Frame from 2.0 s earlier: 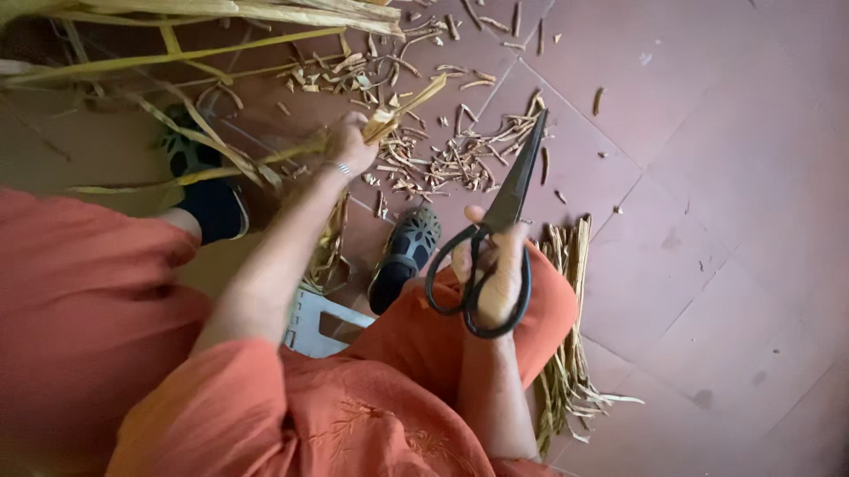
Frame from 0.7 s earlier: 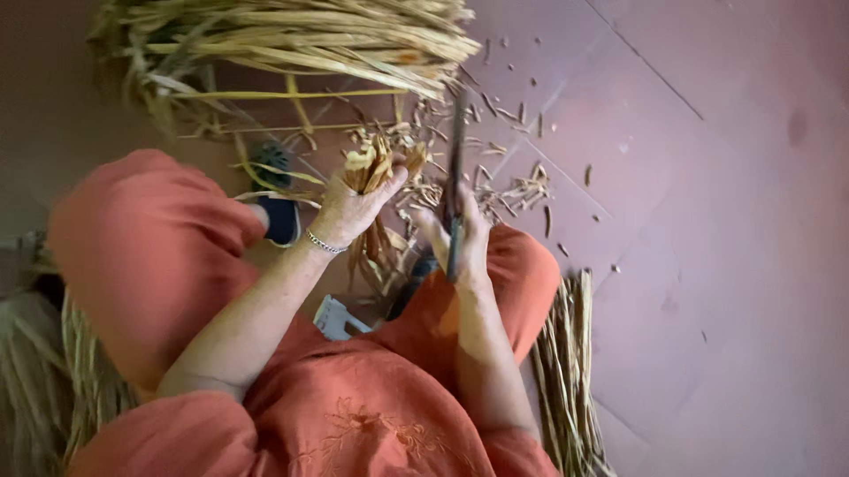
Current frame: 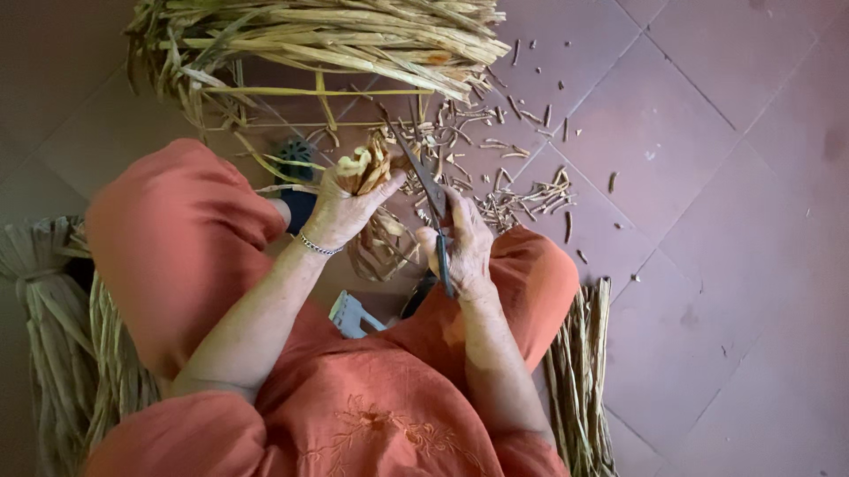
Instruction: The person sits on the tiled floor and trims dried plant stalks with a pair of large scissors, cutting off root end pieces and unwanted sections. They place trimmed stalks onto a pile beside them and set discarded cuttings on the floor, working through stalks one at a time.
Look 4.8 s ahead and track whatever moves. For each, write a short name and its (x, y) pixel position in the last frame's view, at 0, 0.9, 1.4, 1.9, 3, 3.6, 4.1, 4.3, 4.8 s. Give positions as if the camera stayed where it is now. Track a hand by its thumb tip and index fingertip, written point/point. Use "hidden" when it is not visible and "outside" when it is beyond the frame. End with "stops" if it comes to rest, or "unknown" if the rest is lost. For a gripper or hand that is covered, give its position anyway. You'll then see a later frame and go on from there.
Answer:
large black scissors: (432, 199) (480, 182) (473, 171) (478, 175) (593, 348) (612, 361) (434, 273) (406, 265) (432, 248)
bunch of dried stalks: (373, 199) (374, 190) (419, 213) (426, 227) (422, 270) (398, 222) (297, 143) (274, 113) (249, 57)
left hand: (400, 182)/(394, 172) (407, 186)/(398, 157) (435, 224)/(447, 170) (435, 249)/(454, 194) (356, 149)/(371, 162) (276, 10)/(290, 27) outside outside outside/(287, 3)
right hand: (419, 229)/(444, 189) (461, 199)/(462, 189) (412, 222)/(452, 173) (436, 202)/(456, 179) (533, 368)/(540, 342) (553, 372)/(557, 343) (426, 293)/(419, 273) (400, 287)/(402, 252) (419, 267)/(441, 228)

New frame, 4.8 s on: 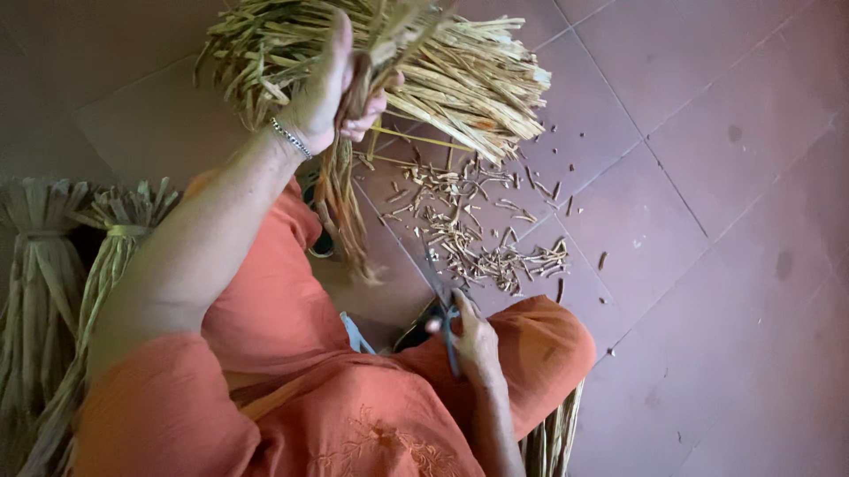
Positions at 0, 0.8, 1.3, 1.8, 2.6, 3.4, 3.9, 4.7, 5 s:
large black scissors: (446, 307) (502, 227) (502, 230) (538, 245) (534, 248) (505, 240) (532, 257) (496, 248) (525, 259)
bunch of dried stalks: (348, 126) (410, 151) (410, 158) (406, 155) (401, 189) (364, 217) (374, 170) (387, 161) (391, 172)
left hand: (355, 37)/(388, 89) (430, 162)/(443, 160) (430, 168)/(442, 168) (423, 154)/(439, 165) (398, 181)/(410, 208) (345, 200)/(346, 226) (347, 164)/(365, 202) (377, 133)/(402, 193) (387, 145)/(422, 181)
right hand: (430, 323)/(456, 290) (487, 248)/(503, 222) (488, 254)/(494, 230) (554, 262)/(513, 231) (552, 276)/(509, 240) (532, 263)/(489, 238) (555, 269)/(503, 246) (521, 259)/(474, 240) (539, 273)/(502, 245)

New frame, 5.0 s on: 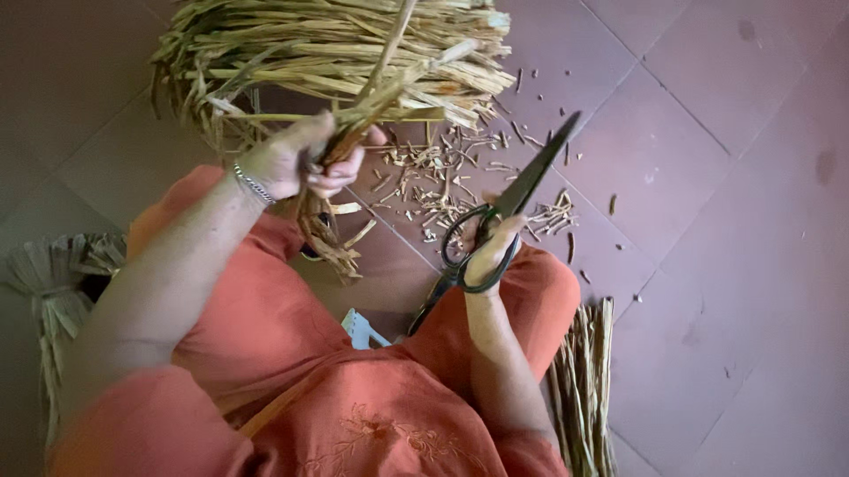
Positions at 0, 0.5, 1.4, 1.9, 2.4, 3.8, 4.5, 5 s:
large black scissors: (508, 208) (439, 202) (472, 200) (457, 200) (460, 184) outside outside outside
bunch of dried stalks: (338, 143) (356, 143) (361, 152) (391, 156) (436, 170) outside (576, 461) (584, 426)
left hand: (324, 115)/(375, 147) (357, 137)/(390, 130) (367, 157)/(398, 133) (404, 121)/(426, 114) (439, 121)/(472, 116) (425, 191)/(431, 181) (410, 199)/(416, 188) (376, 105)/(376, 105)
right hand: (523, 219)/(484, 198) (426, 233)/(445, 196) (458, 226)/(453, 199) (406, 218)/(441, 188) (420, 215)/(448, 187) outside outside outside

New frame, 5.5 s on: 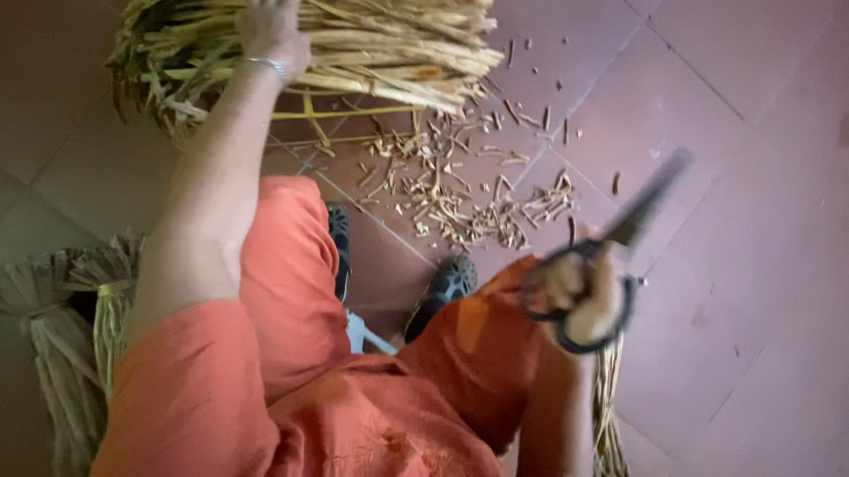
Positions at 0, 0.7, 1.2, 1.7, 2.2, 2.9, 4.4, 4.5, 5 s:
large black scissors: (604, 258) (494, 197) (486, 201) (469, 197) (482, 167) (438, 205) (468, 205) (477, 202) (453, 205)
bunch of dried stalks: hidden hidden hidden outside (421, 195) (403, 178) (378, 182) (376, 182) (385, 185)
right hand: (612, 259)/(582, 236) (485, 190)/(467, 189) (474, 191)/(457, 189) (452, 185)/(446, 189) (447, 165)/(454, 164) (395, 233)/(402, 201) (471, 221)/(454, 215) (482, 219)/(458, 210) (455, 227)/(448, 193)

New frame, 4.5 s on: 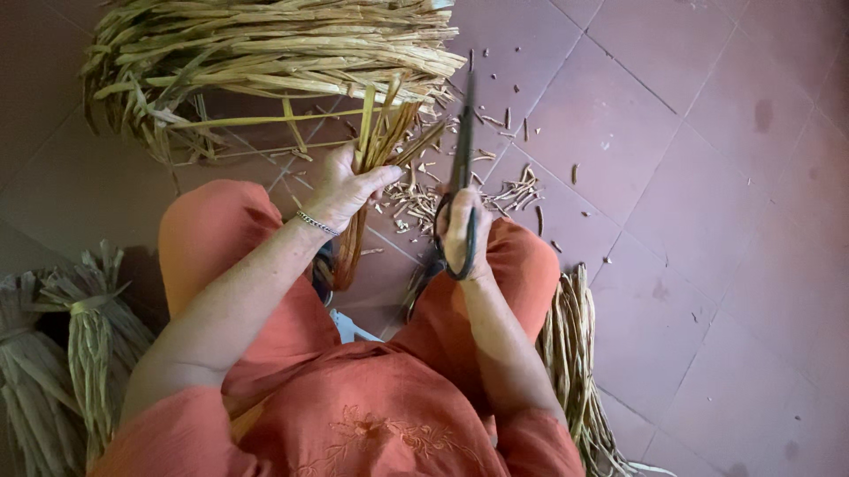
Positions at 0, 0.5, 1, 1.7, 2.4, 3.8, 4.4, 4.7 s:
large black scissors: (460, 179) (439, 183) (439, 185) (428, 184) (446, 184) (479, 163) (493, 165) (495, 167)
bunch of dried stalks: (365, 166) (372, 170) (378, 178) (377, 181) (381, 185) (406, 213) (416, 205) (417, 204)
left hand: (399, 169)/(393, 156) (390, 147)/(389, 144) (396, 157)/(395, 155) (383, 147)/(394, 150) (391, 154)/(403, 151) (415, 189)/(420, 184) (409, 198)/(417, 193) (407, 183)/(419, 182)
right hand: (467, 192)/(443, 190) (443, 201)/(432, 175) (442, 202)/(428, 198) (429, 206)/(426, 181) (444, 199)/(435, 194) (432, 184)/(439, 165) (445, 188)/(455, 166) (448, 186)/(457, 168)

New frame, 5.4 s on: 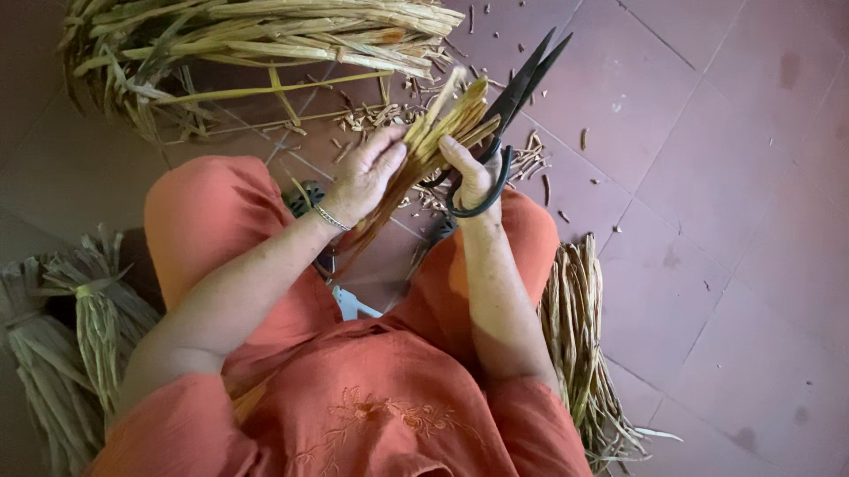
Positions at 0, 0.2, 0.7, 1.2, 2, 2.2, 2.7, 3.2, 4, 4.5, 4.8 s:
large black scissors: (499, 126) (492, 128) (511, 126) (552, 153) (469, 185) (449, 189) (438, 163) (471, 150) (452, 162) (457, 162) (453, 168)
bunch of dried stalks: (415, 159) (421, 154) (445, 152) (432, 178) (297, 107) (281, 104) (269, 66) (332, 115) (339, 119) (356, 128) (361, 137)
left hand: (405, 151)/(411, 131) (414, 175)/(416, 122) (414, 175)/(413, 130) (360, 163)/(384, 167) outside outside (287, 60)/(307, 68) (343, 131)/(361, 135) (352, 144)/(359, 142) (360, 156)/(371, 140) (362, 164)/(365, 157)
right hand: (448, 142)/(453, 129) (438, 140)/(449, 125) (456, 135)/(479, 119) (507, 161)/(505, 158) (436, 201)/(440, 201) (419, 206)/(425, 205) (438, 177)/(440, 156) (485, 171)/(451, 147) (443, 194)/(464, 156) (437, 193)/(468, 147) (440, 193)/(464, 158)

